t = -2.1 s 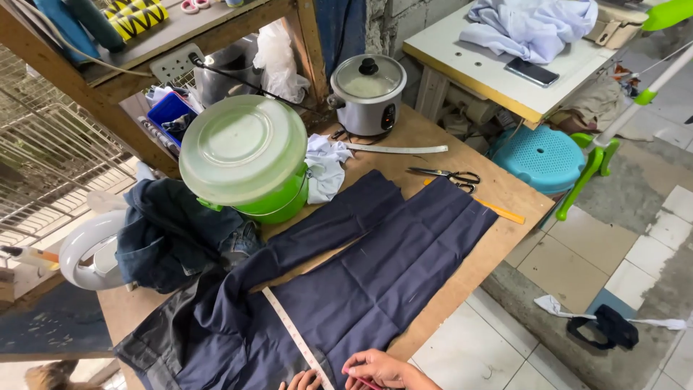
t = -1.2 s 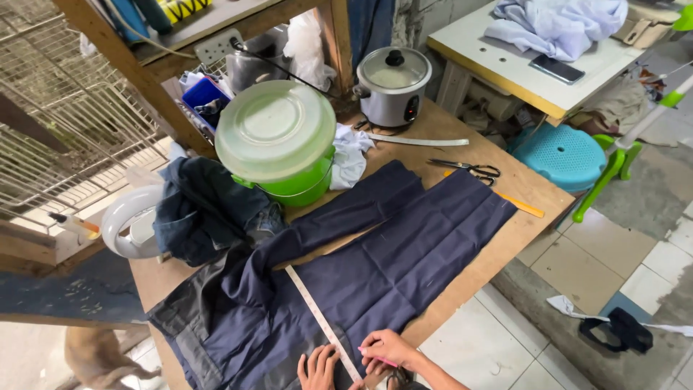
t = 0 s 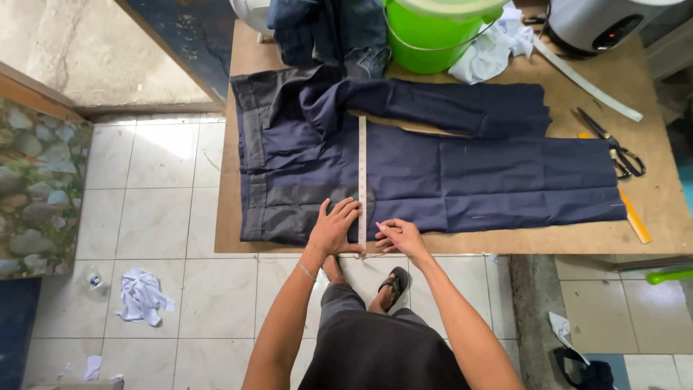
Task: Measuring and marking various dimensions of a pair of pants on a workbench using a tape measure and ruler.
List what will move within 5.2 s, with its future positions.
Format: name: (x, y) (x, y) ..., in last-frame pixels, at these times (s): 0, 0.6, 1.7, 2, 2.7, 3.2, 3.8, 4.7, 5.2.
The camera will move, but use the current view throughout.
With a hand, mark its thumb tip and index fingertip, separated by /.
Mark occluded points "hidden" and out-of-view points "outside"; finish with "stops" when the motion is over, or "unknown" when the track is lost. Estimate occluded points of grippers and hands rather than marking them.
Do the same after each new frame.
white and pink tape measure: (363, 186) (362, 187) (360, 187) (360, 186) (360, 186) (358, 187) (374, 204) (594, 137) (569, 19)
pink marking pencil: (381, 226) (378, 230) (371, 236) (371, 236) (369, 233) (386, 235) (408, 236) (670, 164) (668, 111)
left hand: (363, 254)/(360, 215) (359, 256)/(359, 215) (358, 257)/(357, 217) (358, 256)/(357, 217) (358, 256)/(357, 215) (357, 257)/(355, 216) (393, 251)/(397, 249) (599, 188)/(630, 109) (599, 1)/outside
right hand: (379, 227)/(380, 226) (374, 231)/(377, 229) (374, 238)/(372, 234) (373, 237)/(372, 234) (371, 235)/(371, 234) (370, 236)/(373, 235) (396, 231)/(400, 244) (651, 142)/(624, 171) (648, 96)/(636, 106)

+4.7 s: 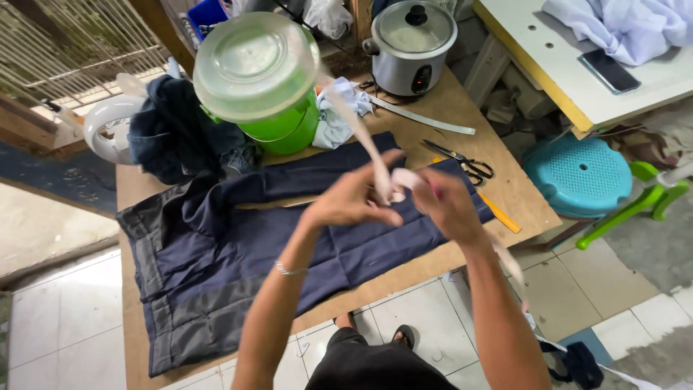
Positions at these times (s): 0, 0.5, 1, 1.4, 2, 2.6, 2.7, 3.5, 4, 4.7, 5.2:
white and pink tape measure: (390, 182) (359, 98) (344, 133) stops
pink marking pencil: (435, 191) (449, 138) (493, 211) (523, 232) (410, 264) (392, 271) (389, 269) (385, 264) (375, 265) (377, 267) (447, 227)
orange ruler: (493, 207) (493, 207) (484, 203) (502, 196) (425, 217) (434, 235) (435, 228) (421, 224) (416, 226) (422, 225) (423, 223)
left hand: (399, 226)/(399, 156) (358, 82)/(354, 72) (420, 255)/(431, 226) (421, 256)/(436, 232) (411, 237)/(432, 224) (413, 250)/(440, 240) (415, 246)/(442, 235) (400, 241)/(429, 227) (394, 243)/(423, 228) (398, 243)/(428, 227) (400, 240)/(430, 226)
right hand: (412, 180)/(414, 205) (430, 133)/(429, 141) (491, 216)/(490, 207) (519, 238)/(521, 234) (404, 258)/(413, 256) (388, 266)/(391, 265) (385, 267)/(389, 265) (381, 268)/(387, 268) (369, 266)/(374, 268) (370, 268)/(375, 272) (441, 225)/(442, 229)

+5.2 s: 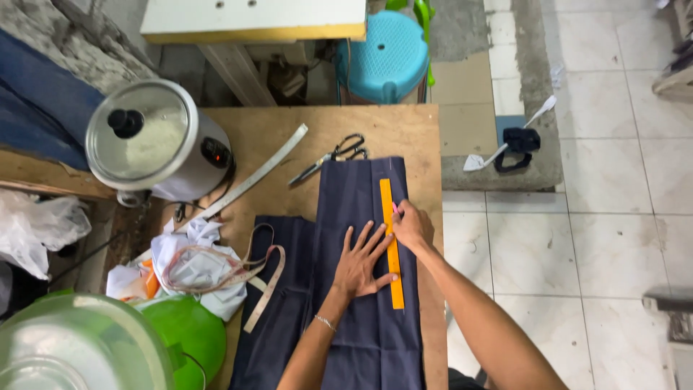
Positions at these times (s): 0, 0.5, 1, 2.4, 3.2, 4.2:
pink marking pencil: (395, 210) (395, 211) (393, 175) outside outside (417, 385)
orange ruler: (392, 244) (389, 221) (388, 221) (402, 373) (404, 383) (407, 376)
left hand: (399, 278)/(394, 234) (396, 254)/(391, 211) (395, 253)/(391, 211) outside/(405, 362) outside/(407, 369) outside/(409, 362)
right hand: (391, 215)/(394, 215) (396, 215)/(397, 215) (391, 179)/(391, 180) outside outside outside

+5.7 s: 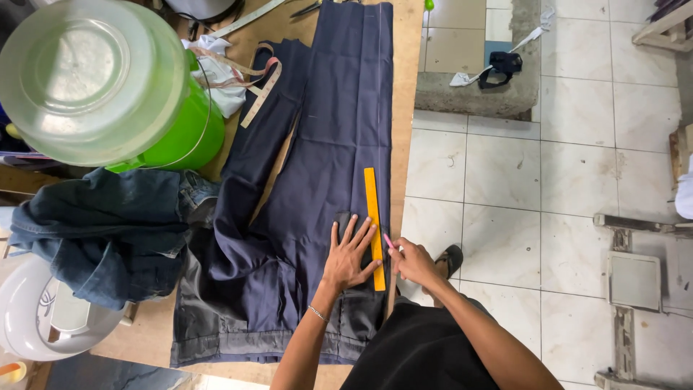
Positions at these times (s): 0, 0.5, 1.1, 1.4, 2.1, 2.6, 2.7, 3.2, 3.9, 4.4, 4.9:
navy blue pants: (309, 200) (309, 200) (309, 200) (309, 200) (311, 217) (280, 276) (280, 268) (292, 232) (325, 224) (325, 218) (308, 257)
white and pink tape measure: (244, 80) (244, 80) (244, 80) (244, 80) (244, 80) (244, 80) (244, 80) (244, 80) (244, 80) (259, 68) (260, 69)
pink marking pencil: (390, 244) (388, 279) (407, 190) (412, 139) (376, 86) (333, 22) (308, 59) outside (362, 57) (292, 79) (303, 29)
orange ruler: (375, 229) (374, 231) (399, 187) (405, 141) (364, 88) (312, 11) (343, 7) stops
left hand: (383, 259)/(378, 224) (382, 260)/(375, 224) (384, 218)/(364, 200) (387, 177)/(368, 161) (376, 196)/(370, 181) (336, 359)/(297, 353) (320, 265)/(296, 263) (296, 284)/(310, 300) (327, 320)/(348, 343) (344, 122)/(314, 123) (333, 176)/(294, 188)
right hand: (391, 250)/(391, 248) (389, 286)/(393, 297) (398, 201)/(411, 194) (404, 154)/(422, 153) (372, 95)/(384, 94) (338, 26)/(326, 24) (311, 69)/(301, 64) outside (362, 69)/(374, 65) (291, 85)/(293, 87) (347, 109)/(331, 95)

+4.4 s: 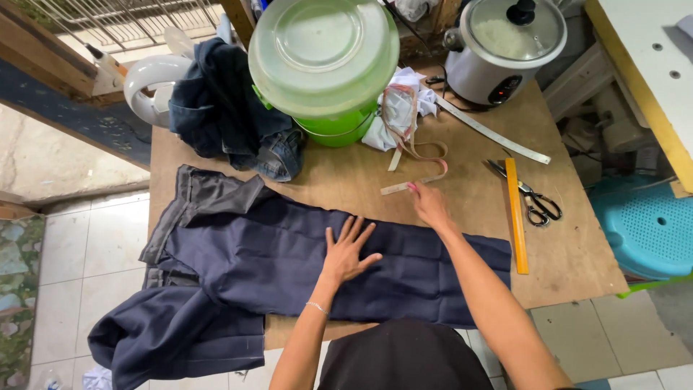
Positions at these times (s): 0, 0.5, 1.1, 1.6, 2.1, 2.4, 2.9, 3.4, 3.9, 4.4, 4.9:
navy blue pants: (284, 265) (246, 260) (265, 266) stops
white and pink tape measure: (415, 155) (415, 155) (415, 155) (420, 174) (413, 182) (477, 203) (494, 209) (498, 219) (502, 227) (505, 226) (499, 227)
pink marking pencil: (414, 188) (466, 183) stops
left hand: (381, 255)/(374, 225) (328, 260)/(309, 226) (421, 217)/(415, 212) (434, 215)/(442, 221) (353, 172)/(364, 167) (454, 251)/(458, 241) (441, 257)/(437, 218) (442, 255)/(438, 215) (420, 224)/(424, 202) (445, 253)/(434, 222) (449, 272)/(437, 221)
right hand: (410, 189)/(412, 191) (405, 251)/(413, 231) (437, 251)/(437, 246) (440, 224)/(435, 201) (503, 205)/(509, 204) (441, 272)/(445, 233) (509, 247)/(506, 241) (511, 302)/(508, 298) (438, 256)/(436, 257) (448, 279)/(451, 285) (448, 297)/(452, 299)

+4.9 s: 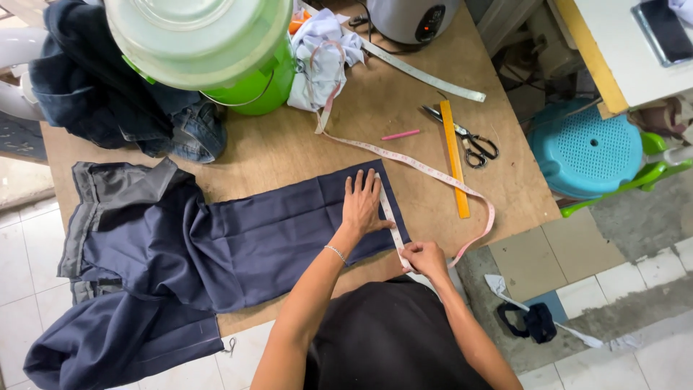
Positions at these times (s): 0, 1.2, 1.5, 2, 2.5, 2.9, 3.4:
white and pink tape measure: (439, 177) (439, 177) (442, 178) (453, 184) (445, 178) (443, 178) (434, 173)
pink marking pencil: (401, 134) (401, 134) (401, 134) (395, 137) (381, 172) (378, 174) (392, 192)
right hand: (397, 253)/(402, 254) (398, 258)/(401, 262) (401, 257)/(404, 262) (402, 144)/(396, 130) (387, 171)/(384, 168) (381, 172)/(388, 175) (384, 198)/(396, 196)

